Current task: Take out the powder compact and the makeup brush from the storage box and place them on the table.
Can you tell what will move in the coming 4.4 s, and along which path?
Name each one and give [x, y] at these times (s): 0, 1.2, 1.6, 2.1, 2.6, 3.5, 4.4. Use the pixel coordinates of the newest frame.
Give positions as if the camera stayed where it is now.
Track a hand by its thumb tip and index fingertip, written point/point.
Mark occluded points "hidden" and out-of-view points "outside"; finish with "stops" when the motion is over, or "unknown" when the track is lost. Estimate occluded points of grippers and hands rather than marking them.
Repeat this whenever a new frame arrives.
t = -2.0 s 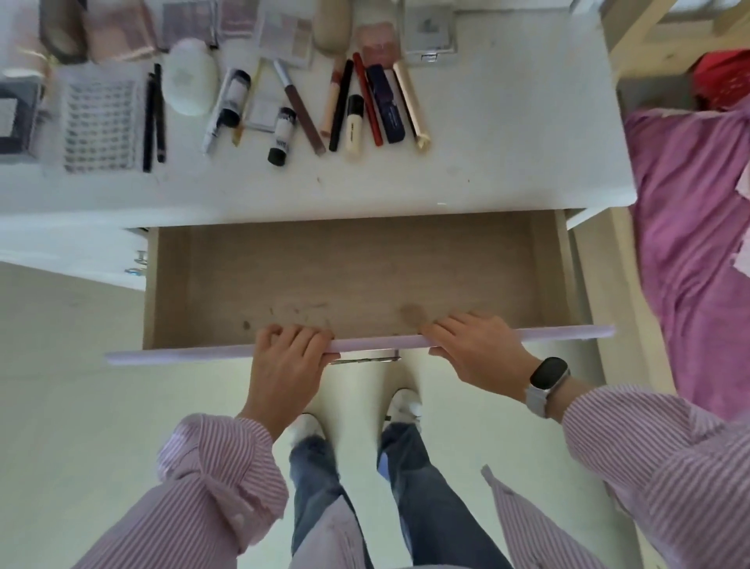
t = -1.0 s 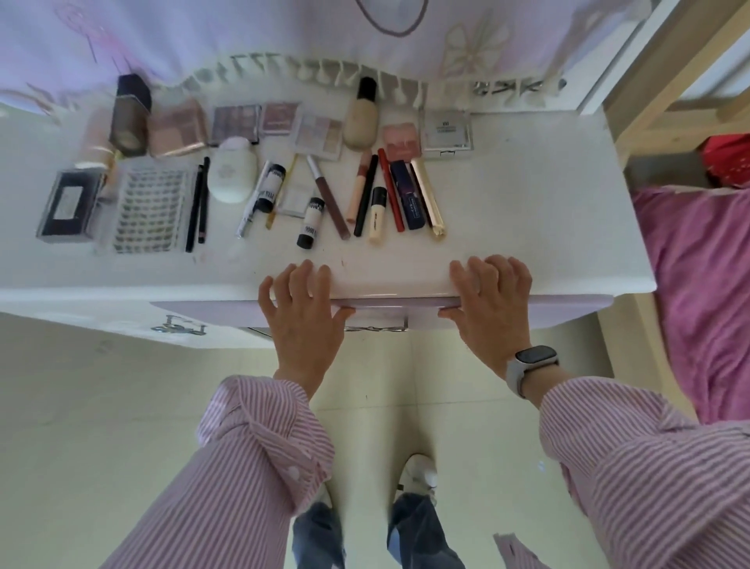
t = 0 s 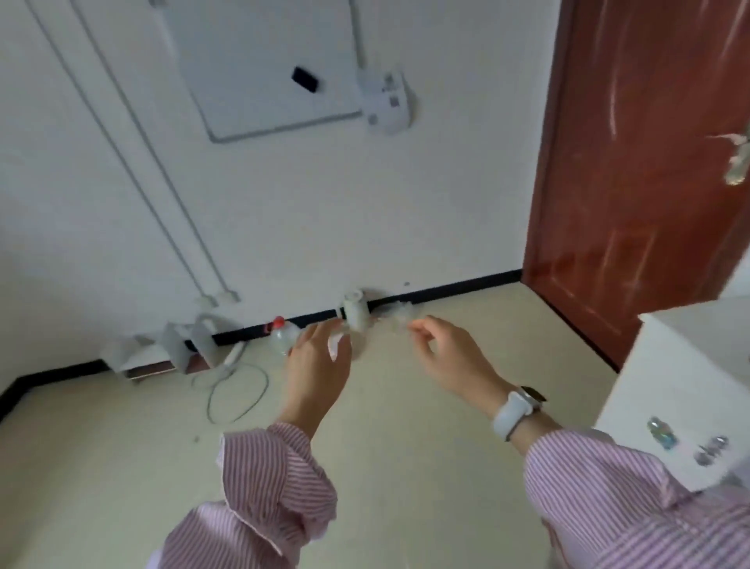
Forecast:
left hand: [349, 337]/[344, 319] outside outside outside outside outside outside
right hand: [419, 330]/[414, 325] outside outside outside outside outside outside

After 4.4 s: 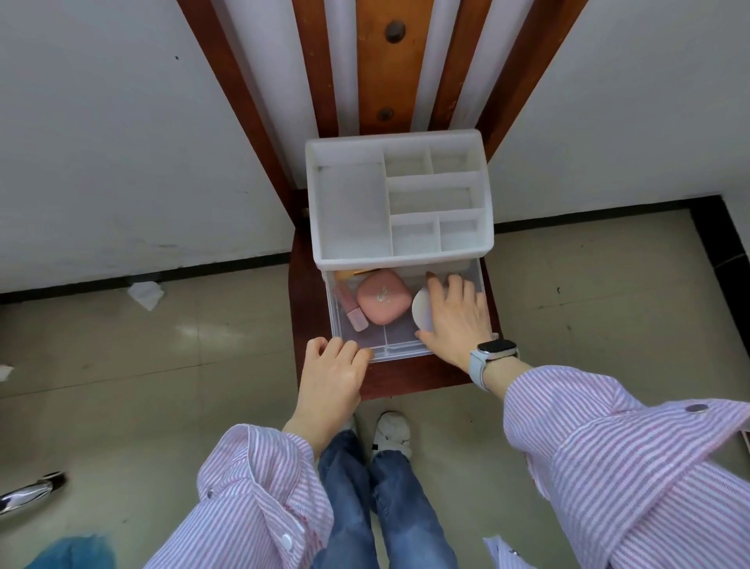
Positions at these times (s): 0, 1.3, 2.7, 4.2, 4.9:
clear plastic organizer drawer: [404, 319] [411, 314] [403, 303] stops
round white powder jar: [427, 309] [396, 308] [427, 384] [344, 372] [348, 376]
round iridescent jar lid: [427, 307] [396, 308] [427, 389] [341, 372] [346, 375]
pink powder compact: [383, 297] [417, 289] [429, 358] hidden hidden
pink lip gloss tube: [349, 304] [349, 304] hidden [288, 381] [296, 376]
pink lip gloss cap with applicator: [357, 319] [357, 319] hidden [273, 383] [287, 373]
yellow makeup brush: [354, 272] [354, 272] [354, 272] [354, 272] [369, 312]
black makeup pencil: hidden hidden hidden [398, 272] [396, 315]
left hand: [338, 376]/[359, 359] [332, 364]/[354, 351] [348, 334]/[353, 324] [338, 374]/[335, 356] [343, 374]/[336, 354]
right hand: [422, 335]/[433, 282] [383, 308]/[408, 278] [427, 393]/[417, 356] [379, 333]/[370, 318] [418, 329]/[411, 318]

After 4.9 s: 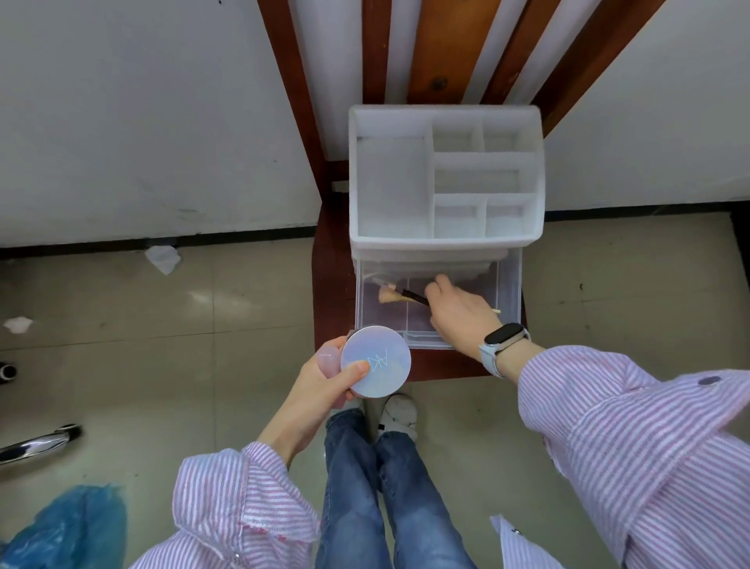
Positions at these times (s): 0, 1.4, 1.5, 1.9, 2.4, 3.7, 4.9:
round white powder jar: [376, 361] [157, 349] outside hidden hidden hidden hidden
round iridescent jar lid: [376, 361] [157, 349] outside hidden hidden hidden hidden
pink powder compact: hidden [208, 378] [47, 486] hidden hidden hidden hidden
pink lip gloss tube: [329, 359] [103, 383] outside hidden hidden hidden hidden
pink lip gloss cap with applicator: [329, 359] [101, 384] outside hidden hidden hidden hidden
yellow makeup brush: [410, 299] [261, 256] outside hidden hidden hidden hidden
black makeup pencil: [427, 302] [320, 274] [156, 324] hidden hidden hidden hidden
left hand: [373, 360]/[364, 337] [184, 341]/[170, 325] outside unknown
right hand: [447, 318]/[441, 306] [322, 268]/[300, 274] [171, 294]/[161, 308] unknown

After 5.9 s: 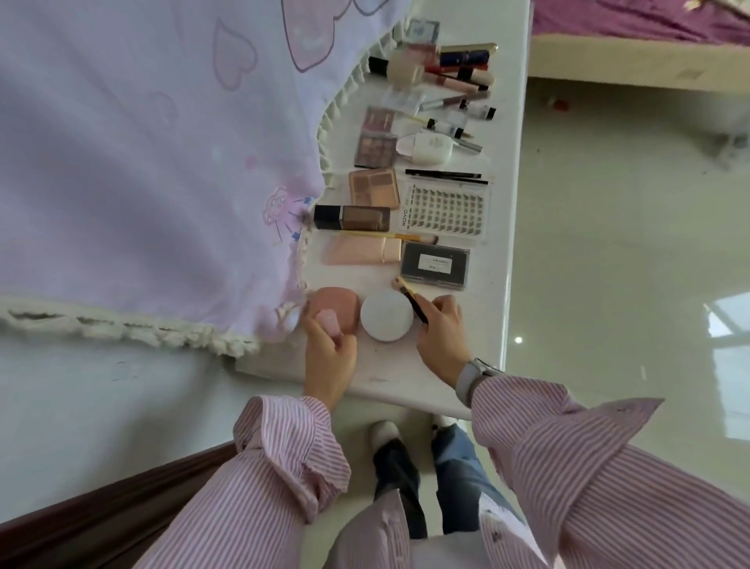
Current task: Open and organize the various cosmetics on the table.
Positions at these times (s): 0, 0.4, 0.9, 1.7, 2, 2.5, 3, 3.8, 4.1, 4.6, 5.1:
pink lip gloss tube: [329, 324] [360, 328] [411, 340] [447, 322] [441, 323] [448, 327] [435, 330] [440, 335] [414, 317] [465, 293] [474, 295]
pink lip gloss cap with applicator: [327, 319] [372, 318] [434, 340] [475, 318] [464, 323] [467, 323] [455, 321] [464, 324] [512, 306] [501, 294] [485, 300]
yellow makeup brush: [416, 306] [429, 309] [455, 336] stops
black makeup pencil: [422, 317] [420, 309] [457, 342] stops
left hand: [344, 335]/[324, 307] [367, 331]/[361, 316] [422, 344]/[418, 327] [443, 318]/[442, 308] [438, 321]/[438, 308] [433, 313]/[441, 322] [443, 325]/[440, 326] [446, 330]/[440, 340] [420, 312]/[416, 322] [468, 303]/[466, 285] [469, 302]/[466, 279]
right hand: [426, 319]/[410, 282] [422, 309]/[418, 283] [433, 319]/[435, 336] [467, 307]/[462, 304] [462, 295]/[450, 319] [467, 288]/[461, 318] [450, 301]/[447, 316] [465, 321]/[447, 308] [510, 301]/[501, 296] [490, 296]/[493, 290] [483, 307]/[484, 288]

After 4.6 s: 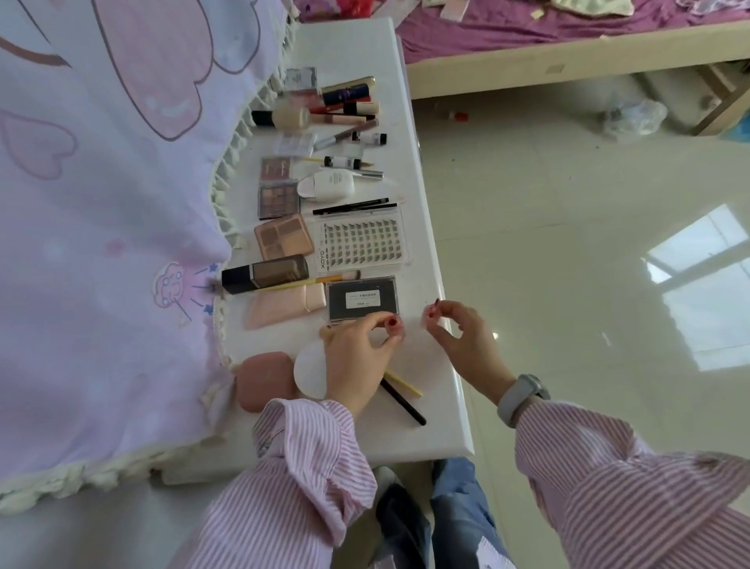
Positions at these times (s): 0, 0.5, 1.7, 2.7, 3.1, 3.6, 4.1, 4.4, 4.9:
round white powder jar: [318, 368] [318, 368] [311, 373] [303, 393] [299, 411] [306, 405] [301, 406] [295, 420] [293, 417]
round iridescent jar lid: [318, 368] [318, 368] [317, 367] [317, 387] [312, 408] [323, 398] [368, 385] [357, 419] [363, 400]
pink lip gloss cap with applicator: [431, 314] [421, 323] stops
left hand: [402, 332]/[396, 314] [405, 330]/[396, 307] [338, 393]/[278, 323] [292, 353]/[325, 359] [292, 364]/[317, 368] [297, 359]/[323, 363] [296, 371]/[312, 372] [296, 387]/[300, 385] [286, 392]/[287, 374]
right hand: [423, 319]/[425, 310] [422, 329]/[419, 309] [335, 356]/[324, 359] [294, 396]/[316, 333] [325, 436]/[284, 361] [305, 417]/[319, 356] [361, 415]/[363, 353] [357, 455]/[364, 397] [373, 435]/[365, 402]

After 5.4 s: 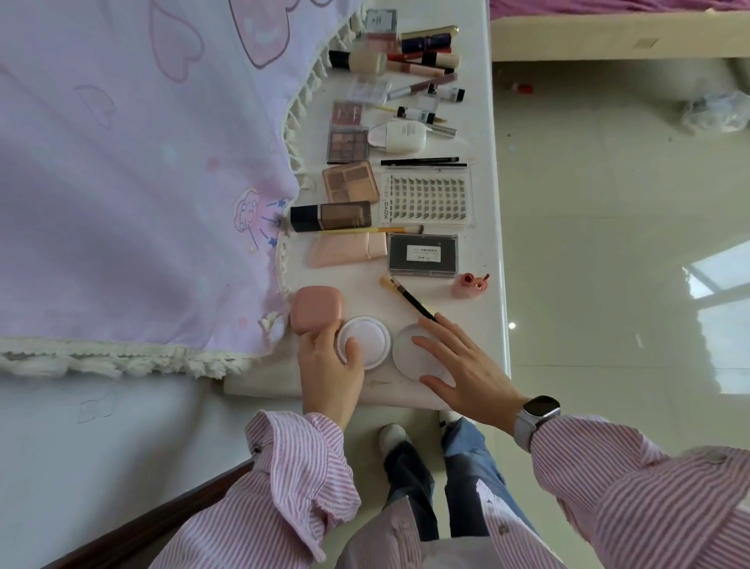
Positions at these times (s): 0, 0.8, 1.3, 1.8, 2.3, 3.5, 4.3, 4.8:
yellow makeup brush: [415, 306] [415, 306] [415, 306] [415, 306] [415, 306] [445, 308] [420, 327] [409, 314]
black makeup pencil: [428, 314] [440, 317] [441, 338] [426, 319] [460, 331] [533, 337] [454, 335] [470, 391]
left hand: [351, 336]/[345, 317] [400, 347]/[389, 299] [408, 340]/[397, 344] [355, 317]/[336, 287] [429, 383]/[415, 330] [450, 354]/[458, 352] [402, 358]/[402, 358] [358, 331]/[352, 334]
right hand: [418, 375]/[412, 336] [476, 326]/[467, 323] [461, 338]/[453, 336] [446, 340]/[433, 326] [475, 359]/[472, 344] [546, 367]/[539, 355] [461, 351]/[463, 324] [406, 277]/[387, 296]

